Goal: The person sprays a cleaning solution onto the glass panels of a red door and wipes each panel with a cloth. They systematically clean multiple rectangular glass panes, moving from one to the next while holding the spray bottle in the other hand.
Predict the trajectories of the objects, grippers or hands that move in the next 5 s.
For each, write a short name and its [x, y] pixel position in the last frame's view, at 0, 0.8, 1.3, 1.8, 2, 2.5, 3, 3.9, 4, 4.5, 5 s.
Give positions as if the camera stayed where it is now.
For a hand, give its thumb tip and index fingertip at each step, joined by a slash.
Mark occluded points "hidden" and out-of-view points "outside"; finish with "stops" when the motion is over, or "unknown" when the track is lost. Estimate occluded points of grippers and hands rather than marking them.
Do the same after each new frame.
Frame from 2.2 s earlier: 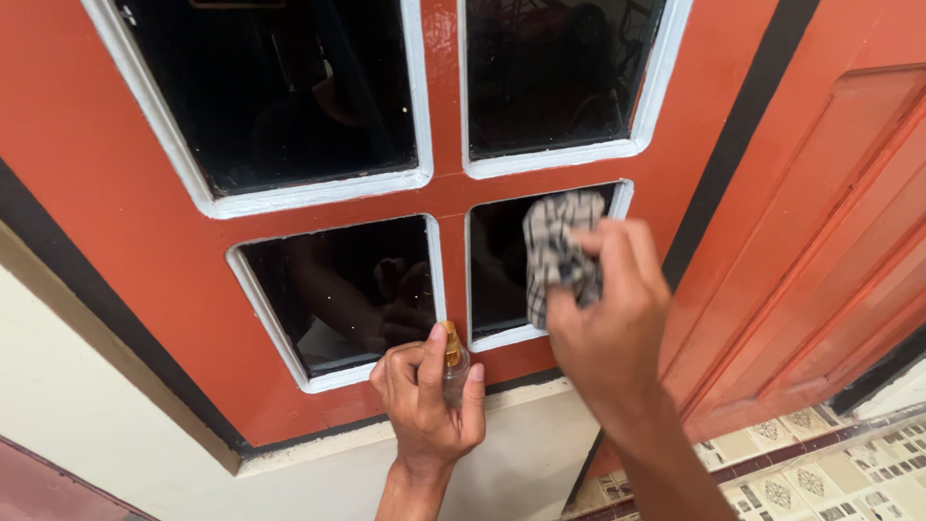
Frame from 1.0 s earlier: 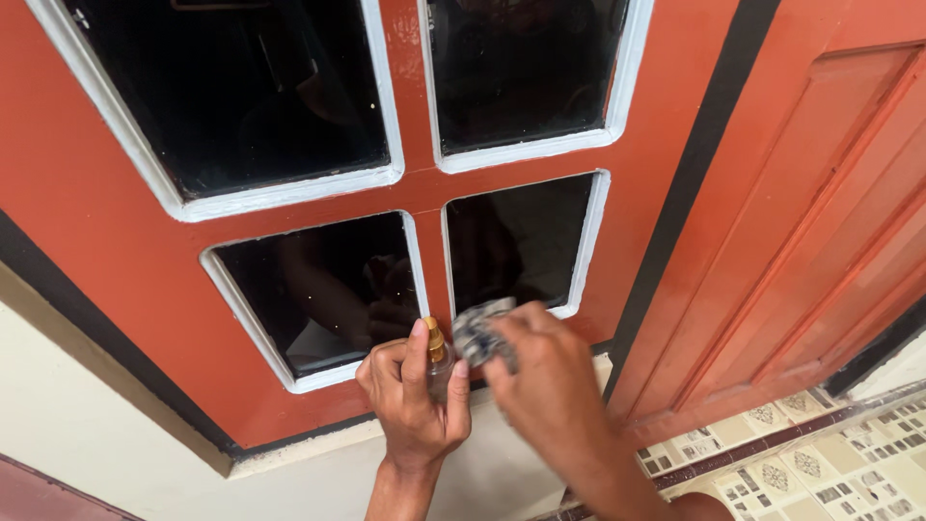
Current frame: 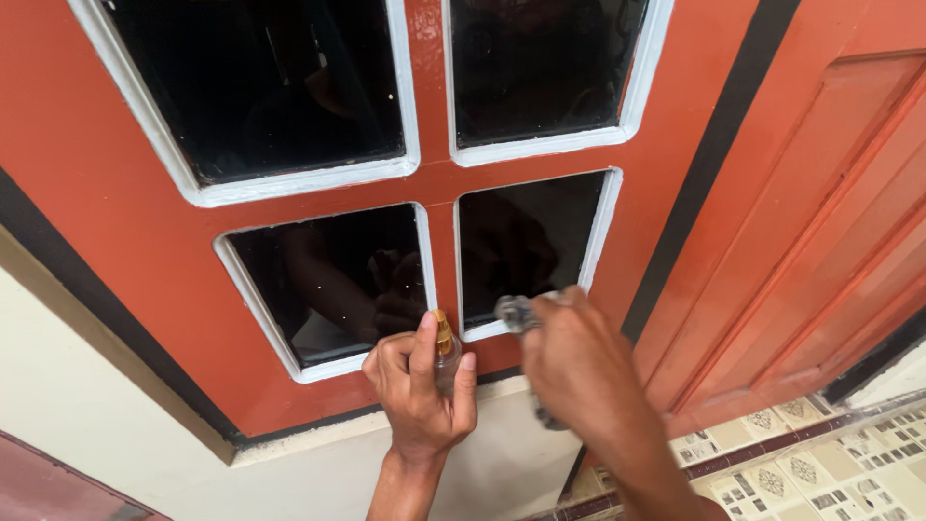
checkered cloth: [518, 318] [493, 322] [481, 317] [572, 225] [580, 231] [509, 327] [476, 234] [547, 283] [578, 245] [568, 293] [594, 272]
right hand: [531, 331]/[527, 314] [515, 336]/[506, 316] [487, 284]/[486, 273] [584, 215]/[582, 173] [594, 234]/[595, 196] [523, 351]/[514, 316] [504, 276]/[484, 219] [565, 324]/[546, 268] [583, 286]/[576, 223] [566, 323]/[583, 265] [588, 299]/[600, 263]

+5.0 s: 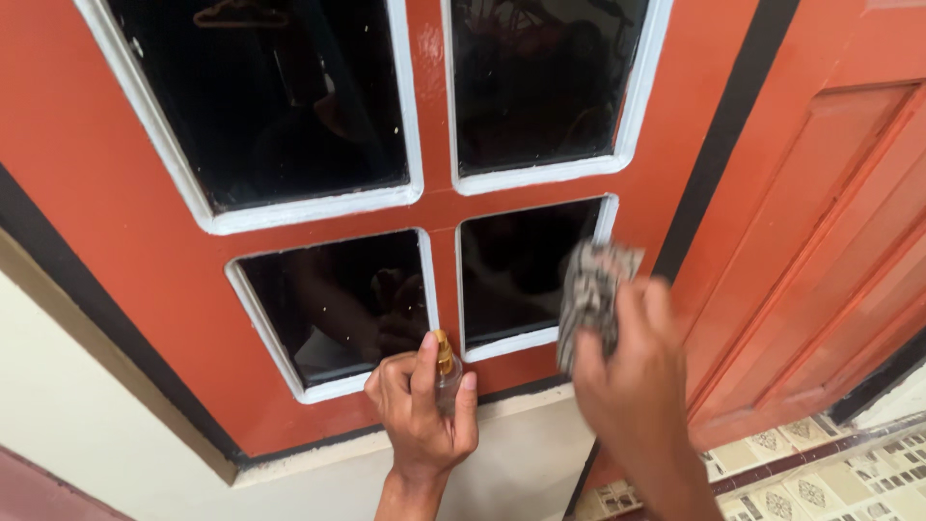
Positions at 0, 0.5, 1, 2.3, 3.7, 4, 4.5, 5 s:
checkered cloth: [593, 294] [463, 262] [581, 247] [480, 302] [505, 288] [511, 346] [483, 298] [503, 360]
right hand: [588, 321]/[599, 285] [473, 302]/[482, 236] [578, 285]/[597, 223] [497, 345]/[481, 284] [491, 317]/[495, 287] [519, 379]/[495, 349] [493, 318]/[480, 268] [532, 380]/[502, 338]

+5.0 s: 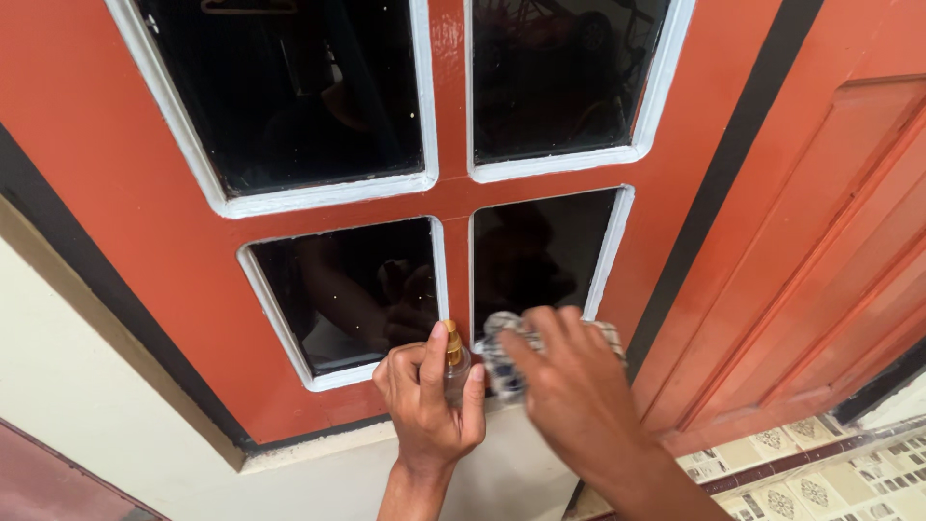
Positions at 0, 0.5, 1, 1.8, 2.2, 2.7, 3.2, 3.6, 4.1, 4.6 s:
checkered cloth: [512, 352] [578, 308] [558, 244] [585, 243] [481, 275] [487, 355] [570, 323] [590, 241] [492, 349] [570, 334]
right hand: [541, 373]/[511, 330] [592, 331]/[590, 280] [567, 269]/[569, 209] [589, 272]/[588, 210] [513, 314]/[492, 243] [522, 379]/[497, 332] [590, 343]/[583, 294] [611, 274]/[603, 217] [514, 371]/[509, 351] [576, 347]/[569, 316]

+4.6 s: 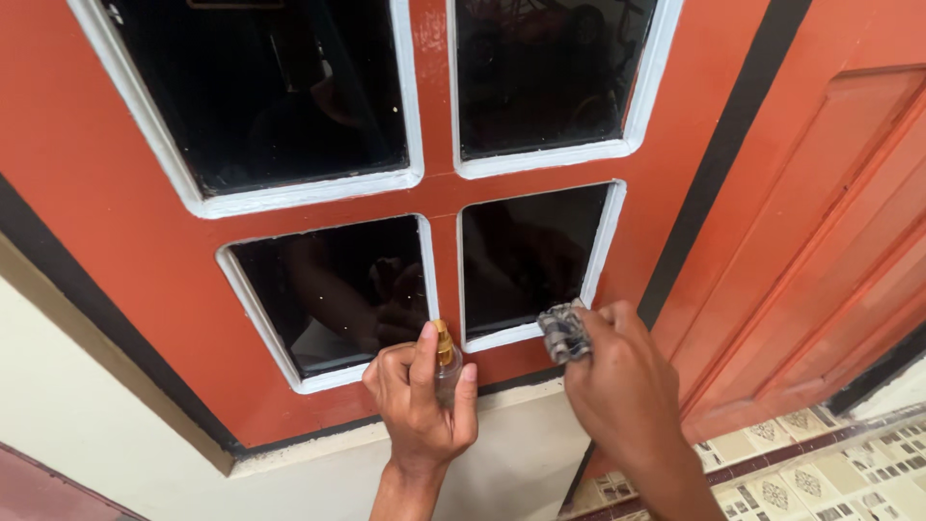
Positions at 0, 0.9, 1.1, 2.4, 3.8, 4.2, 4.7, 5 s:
checkered cloth: [564, 331] [563, 336] [571, 282] [485, 360] [497, 357] [545, 338] [610, 251] [557, 316]
right hand: [570, 344]/[563, 313] [586, 355]/[575, 309] [594, 303]/[588, 245] [511, 372]/[492, 330] [516, 354]/[496, 326] [564, 351]/[549, 314] [617, 280]/[629, 218] [576, 340]/[576, 290]

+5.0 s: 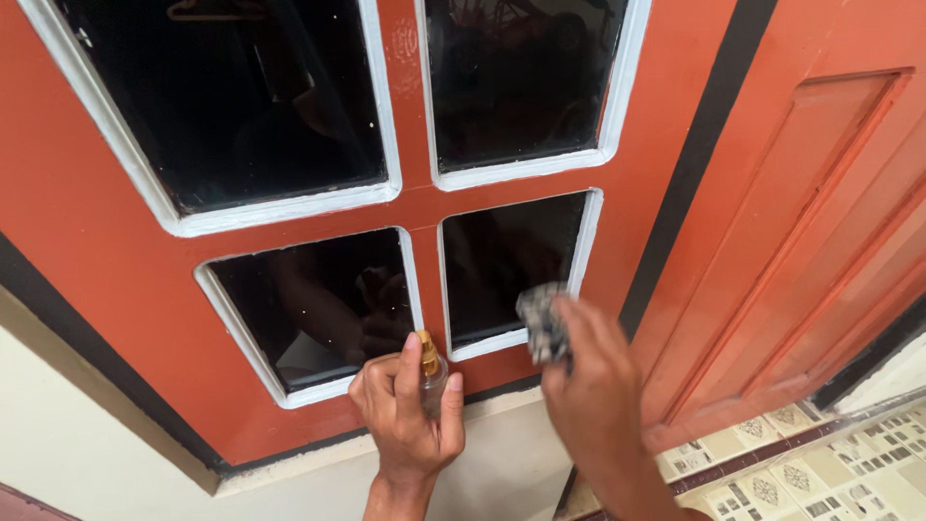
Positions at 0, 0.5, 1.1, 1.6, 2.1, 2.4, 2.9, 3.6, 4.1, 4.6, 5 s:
checkered cloth: [544, 323] [557, 255] [478, 297] [480, 355] [525, 261] [527, 263] [561, 248] [463, 365] [462, 289] [463, 277] [566, 254]
right hand: [564, 346]/[562, 296] [568, 284]/[571, 225] [471, 309]/[483, 268] [491, 375]/[470, 325] [521, 274]/[530, 219] [516, 277]/[525, 222] [557, 267]/[574, 209] [474, 378]/[467, 335] [462, 315]/[468, 260] [463, 295]/[472, 239] [560, 262]/[575, 213]

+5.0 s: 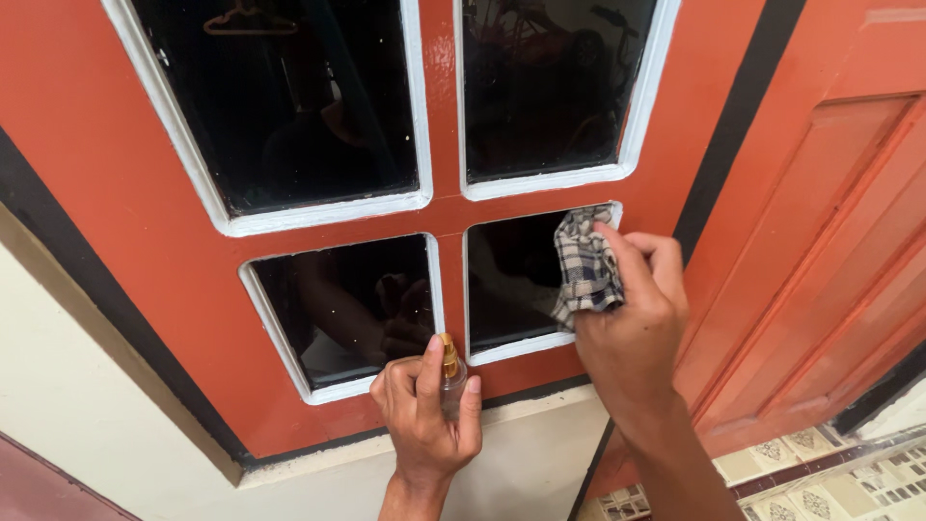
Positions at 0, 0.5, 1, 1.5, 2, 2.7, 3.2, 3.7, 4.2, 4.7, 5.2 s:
small clear spray bottle with gold nozzle: [451, 375] [454, 376] [452, 376] [450, 375] [454, 373] [453, 377] [453, 376] [464, 372] [458, 380] [352, 359] [364, 345]
checkered cloth: [586, 263] [508, 298] [483, 304] [568, 332] [544, 277] [490, 287] [567, 272] [501, 371] [492, 317] [495, 374] [497, 377]
left hand: [475, 378]/[435, 336] [474, 379]/[438, 336] [473, 380]/[436, 336] [472, 379]/[435, 335] [473, 378]/[436, 332] [475, 381]/[438, 336] [474, 380]/[438, 334] [477, 386]/[446, 332] [478, 382]/[442, 336] [381, 360]/[316, 309] [384, 340]/[345, 286]
right hand: [579, 272]/[596, 225] [523, 308]/[530, 255] [497, 321]/[495, 262] [564, 337]/[579, 297] [536, 285]/[550, 241] [490, 300]/[495, 250] [559, 282]/[569, 235] [504, 387]/[497, 337] [491, 333]/[490, 282] [494, 397]/[490, 345] [494, 400]/[490, 348]

